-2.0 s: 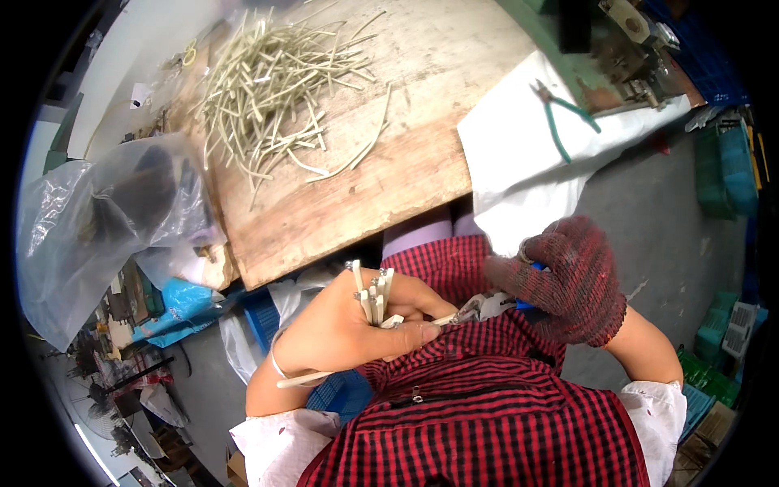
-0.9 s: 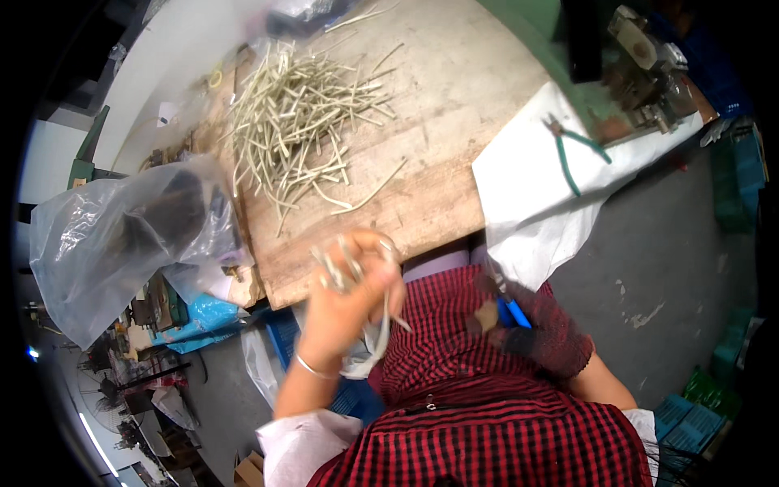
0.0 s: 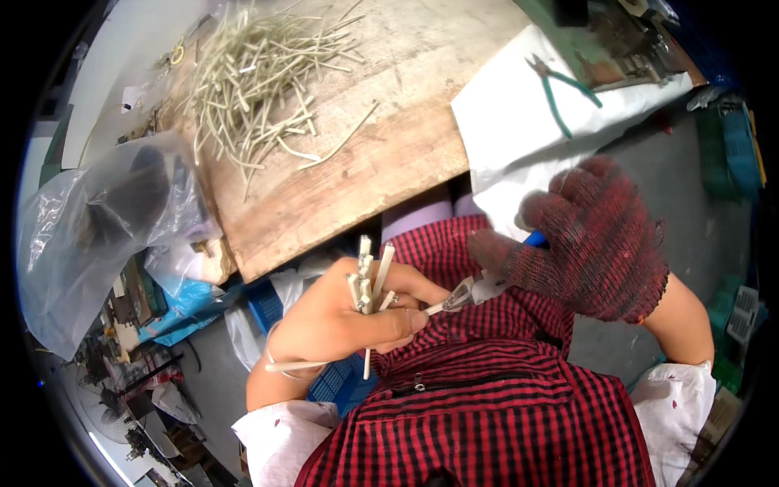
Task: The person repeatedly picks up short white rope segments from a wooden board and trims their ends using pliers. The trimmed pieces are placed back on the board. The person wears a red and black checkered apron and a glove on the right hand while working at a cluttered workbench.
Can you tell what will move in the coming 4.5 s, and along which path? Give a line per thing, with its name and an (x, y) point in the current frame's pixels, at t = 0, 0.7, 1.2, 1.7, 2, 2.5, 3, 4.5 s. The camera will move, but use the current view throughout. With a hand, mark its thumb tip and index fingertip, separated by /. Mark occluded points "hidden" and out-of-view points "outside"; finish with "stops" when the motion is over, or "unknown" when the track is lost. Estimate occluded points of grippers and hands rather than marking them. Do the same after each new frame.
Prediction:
blue-handled pliers: (497, 279) (506, 291) (547, 253) (502, 258) (475, 261) (497, 283) (509, 294) (512, 261)
bundle of white rope segments: (369, 290) (375, 303) (348, 117) (332, 236) (337, 289) (371, 284) (378, 298) (320, 239)
white rope segment: (344, 141) (344, 141) (375, 108) (392, 203) (404, 263) (432, 309) (442, 322) hidden
left hand: (420, 319)/(443, 300) (427, 339)/(444, 303) (384, 144)/(358, 128) (379, 215)/(381, 186) (405, 277)/(413, 242) (413, 331)/(433, 302) (428, 343)/(442, 308) (369, 210)/(364, 181)
right hand: (517, 256)/(489, 244) (514, 285)/(488, 259) (523, 270)/(522, 223) (494, 296)/(478, 238) (490, 280)/(458, 211) (529, 262)/(487, 249) (528, 274)/(499, 263) (502, 292)/(486, 240)

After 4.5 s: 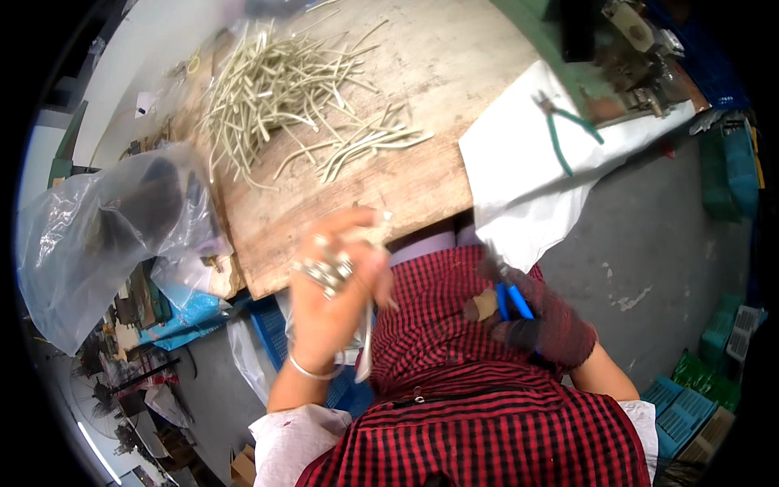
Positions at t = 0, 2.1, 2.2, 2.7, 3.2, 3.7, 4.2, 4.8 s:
blue-handled pliers: (506, 293) (527, 304) (528, 306) (479, 259) (473, 301) (499, 323) (504, 320) (540, 295)
bundle of white rope segments: (329, 273) (341, 157) (342, 157) (294, 222) (355, 312) (399, 326) (382, 320) (325, 162)
left hand: (374, 249)/(370, 221) (384, 152)/(386, 139) (381, 152)/(385, 139) (345, 208)/(338, 186) (411, 309)/(418, 279) (434, 368)/(441, 343) (430, 344)/(443, 320) (372, 160)/(387, 153)
right hand: (496, 322)/(483, 273) (520, 308)/(514, 270) (518, 310)/(512, 272) (475, 277)/(452, 255) (484, 312)/(462, 259) (520, 295)/(487, 290) (510, 312)/(484, 286) (525, 307)/(527, 261)

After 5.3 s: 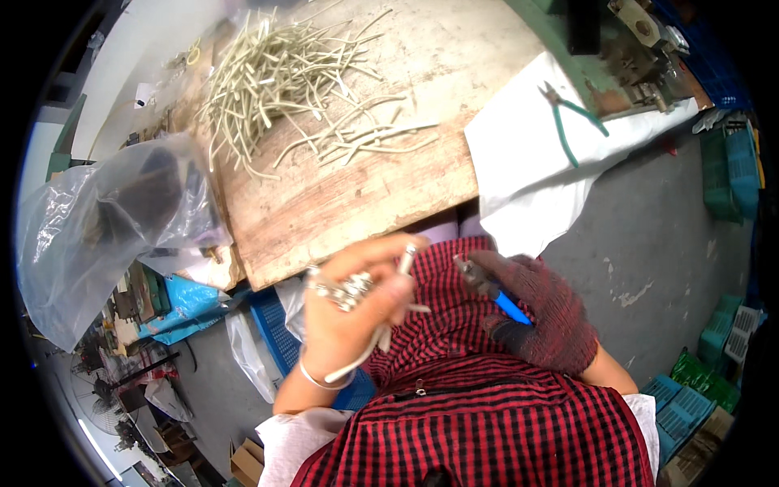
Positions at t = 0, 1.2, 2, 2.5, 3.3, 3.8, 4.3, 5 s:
blue-handled pliers: (497, 293) (509, 309) (510, 291) (521, 297) (514, 298) (557, 292) (523, 281) (488, 291)
bundle of white rope segments: (347, 291) (399, 318) (385, 288) (387, 299) (404, 312) (406, 283) (285, 137) (372, 301)
left hand: (409, 282)/(411, 241) (442, 355)/(456, 324) (437, 311)/(449, 290) (443, 323)/(452, 296) (451, 333)/(463, 302) (465, 306)/(468, 292) (343, 93)/(341, 79) (425, 304)/(433, 278)
right hand: (494, 319)/(482, 252) (540, 293)/(516, 274) (543, 294)/(503, 246) (535, 301)/(501, 262) (523, 292)/(499, 266) (526, 307)/(516, 267) (519, 311)/(495, 276) (515, 295)/(484, 256)

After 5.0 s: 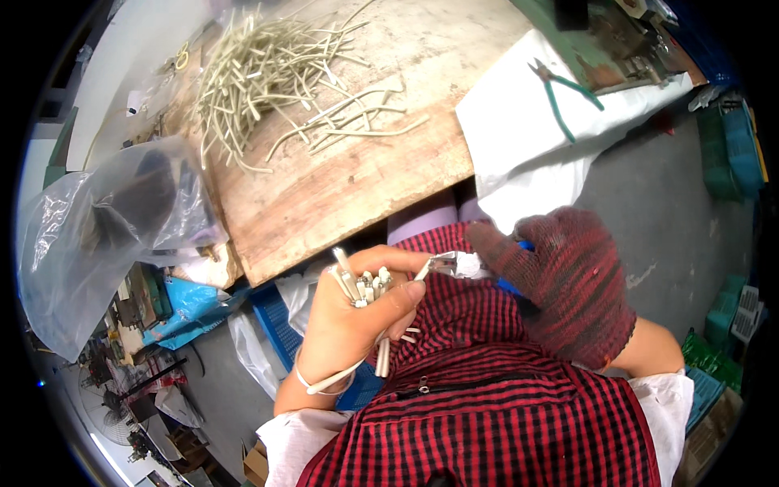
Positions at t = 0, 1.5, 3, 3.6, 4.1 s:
blue-handled pliers: (487, 270) (541, 269) (512, 292) (517, 295) (543, 262)
bundle of white rope segments: (366, 287) (328, 156) (404, 306) (411, 315) (347, 160)
left hand: (422, 288)/(429, 261) (331, 154)/(340, 134) (445, 341)/(457, 308) (456, 332)/(468, 314) (351, 156)/(369, 133)
right hand: (516, 274)/(479, 234) (540, 277)/(526, 240) (544, 270)/(518, 250) (529, 289)/(498, 266) (528, 280)/(531, 237)

